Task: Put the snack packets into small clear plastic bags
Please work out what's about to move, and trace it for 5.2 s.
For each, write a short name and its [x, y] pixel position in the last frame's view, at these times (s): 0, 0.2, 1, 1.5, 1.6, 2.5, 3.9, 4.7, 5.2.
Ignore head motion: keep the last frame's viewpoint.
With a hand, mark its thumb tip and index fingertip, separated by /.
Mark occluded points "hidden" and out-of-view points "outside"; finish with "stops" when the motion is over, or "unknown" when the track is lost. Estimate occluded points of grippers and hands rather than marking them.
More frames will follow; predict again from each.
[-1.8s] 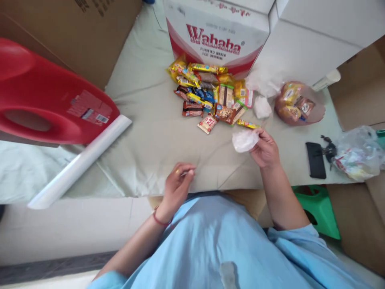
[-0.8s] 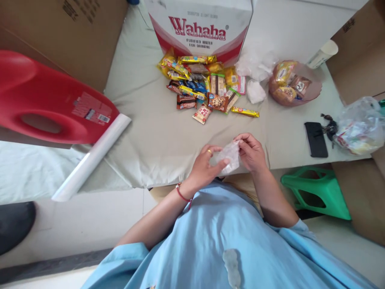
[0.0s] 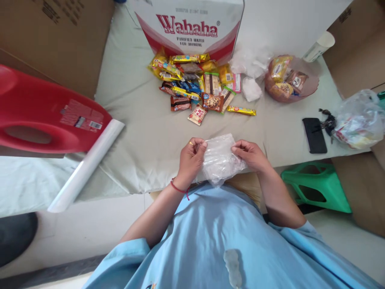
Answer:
clear plastic wrap sheet: [220, 159] [220, 151] [218, 151] [215, 144] [214, 145] [204, 150] [211, 152] [206, 156] [206, 156]
yellow snack packet: [158, 62] [158, 62] [158, 62] [158, 62] [158, 62] [158, 62] [158, 62] [158, 62] [164, 26]
left hand: [208, 142]/[204, 146] [197, 141]/[198, 144] [217, 160]/[216, 158] [183, 158]/[180, 158] [181, 159]/[179, 159] [185, 132]/[185, 134] [192, 154]/[189, 138] [181, 150]/[180, 135] [181, 150]/[181, 135]
right hand: [232, 149]/[233, 151] [234, 142]/[236, 146] [224, 155]/[224, 157] [252, 154]/[252, 157] [255, 153]/[256, 156] [205, 145]/[202, 148] [242, 155]/[235, 150] [173, 53]/[181, 61] [173, 31]/[186, 39]

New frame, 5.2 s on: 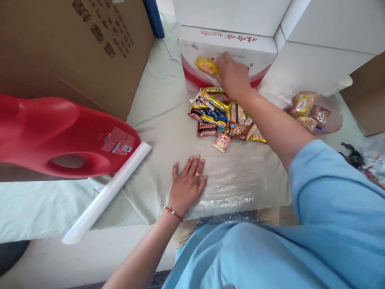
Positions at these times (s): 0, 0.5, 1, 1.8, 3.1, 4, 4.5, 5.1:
clear plastic wrap sheet: [227, 181] [227, 181] [227, 181] [225, 180] [227, 170] [218, 172] [212, 177] [212, 173]
yellow snack packet: [206, 66] [223, 175] [242, 167] [227, 174] [225, 175] [221, 174] stops
left hand: [205, 177]/[206, 160] [207, 176]/[206, 160] [208, 180]/[204, 161] [198, 220]/[209, 204] [223, 186]/[230, 177] [217, 184]/[222, 183] [219, 167]/[222, 156] [197, 163]/[196, 154]
right hand: [214, 71]/[222, 76] [231, 188]/[230, 182] [251, 176]/[244, 162] [258, 211]/[250, 206] [228, 178]/[222, 174] [230, 183]/[217, 178] [228, 184]/[218, 180] [231, 187]/[219, 183]

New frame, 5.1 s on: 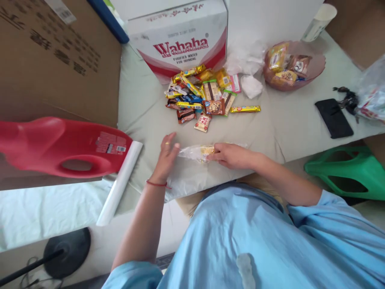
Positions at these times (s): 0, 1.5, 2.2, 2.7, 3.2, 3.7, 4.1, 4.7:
clear plastic wrap sheet: [200, 153] [203, 152] [209, 158] [237, 123] [264, 90] [291, 58] stops
yellow snack packet: [208, 152] [203, 152] [209, 158] [237, 123] [265, 90] [291, 58] stops
clear plastic wrap sheet: [251, 87] [251, 87] [251, 87] [251, 87] [251, 87] [250, 85] [250, 82] [243, 141]
left hand: [179, 146]/[180, 140] [212, 166]/[216, 157] [210, 159]/[208, 154] [178, 171]/[175, 166] [178, 182]/[177, 173] [177, 182]/[177, 173] [176, 174]/[180, 172] [219, 140]/[217, 144]
right hand: [217, 161]/[206, 160] [206, 144]/[206, 147] [212, 148]/[208, 148] unknown

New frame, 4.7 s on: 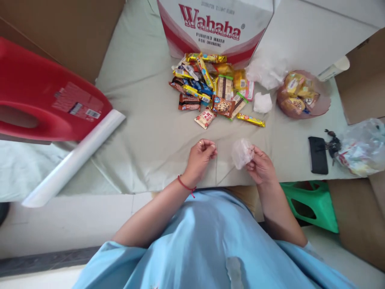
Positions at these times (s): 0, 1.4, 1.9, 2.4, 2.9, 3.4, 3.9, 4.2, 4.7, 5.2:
clear plastic wrap sheet: [242, 153] [213, 159] [221, 164] [209, 156] [213, 155] [210, 153] [202, 156] [203, 162] [204, 152] [213, 156]
left hand: [220, 145]/[215, 147] [203, 152]/[201, 147] [203, 146]/[204, 155] [197, 149]/[191, 154] [207, 158]/[196, 158] [180, 153]/[177, 157] [186, 156]/[179, 155] [174, 152]/[168, 150] [195, 159]/[201, 155] [208, 170]/[206, 150]
right hand: [246, 151]/[247, 152] [227, 162]/[226, 161] [246, 170]/[244, 170] [229, 162]/[223, 161] [220, 160]/[222, 144] [246, 174]/[239, 175] [220, 164]/[216, 162] [233, 154]/[232, 154] [234, 153]/[235, 154] [246, 161]/[240, 156]

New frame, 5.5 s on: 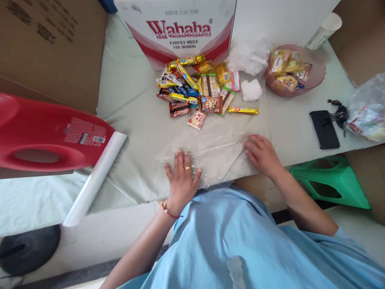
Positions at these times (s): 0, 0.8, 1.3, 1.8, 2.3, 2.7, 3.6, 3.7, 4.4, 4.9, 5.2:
clear plastic wrap sheet: [208, 154] [208, 159] [208, 159] [208, 159] [208, 159] [208, 159] [208, 159] [208, 159] [206, 157] [203, 154] [200, 149]
yellow snack packet: [205, 67] [205, 67] [205, 67] [214, 56] [202, 145] [206, 148] [203, 149] [204, 149] [206, 155] stops
left hand: [199, 169]/[190, 153] [189, 156]/[189, 141] [187, 152]/[189, 138] [186, 153]/[187, 139] unknown
right hand: [246, 152]/[241, 147] [242, 165]/[235, 151] [228, 78]/[224, 79] [227, 57]/[225, 57] [217, 148]/[217, 150] [232, 153]/[230, 151] [207, 156]/[196, 145] [207, 155]/[198, 145] [237, 190]/[226, 183] [231, 144]/[229, 145] [226, 136]/[221, 134]

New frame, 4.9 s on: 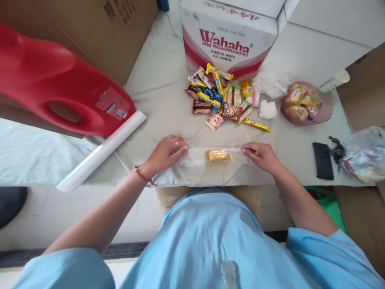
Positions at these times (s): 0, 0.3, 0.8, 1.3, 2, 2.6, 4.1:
clear plastic wrap sheet: [214, 154] [211, 149] [212, 146] [210, 145] [208, 151] [212, 157] [210, 150]
yellow snack packet: [219, 156] [219, 156] [221, 155] [219, 154] [214, 154] [214, 155] [210, 150]
left hand: [187, 148]/[187, 152] [174, 132]/[173, 129] [216, 159]/[222, 155] [215, 160]/[221, 155] [208, 164]/[218, 163] unknown
right hand: [243, 151]/[239, 152] [240, 143]/[235, 140] [231, 137]/[227, 135] [222, 130]/[221, 130] [222, 158]/[211, 155] [220, 164]/[208, 161] [216, 145]/[213, 145]

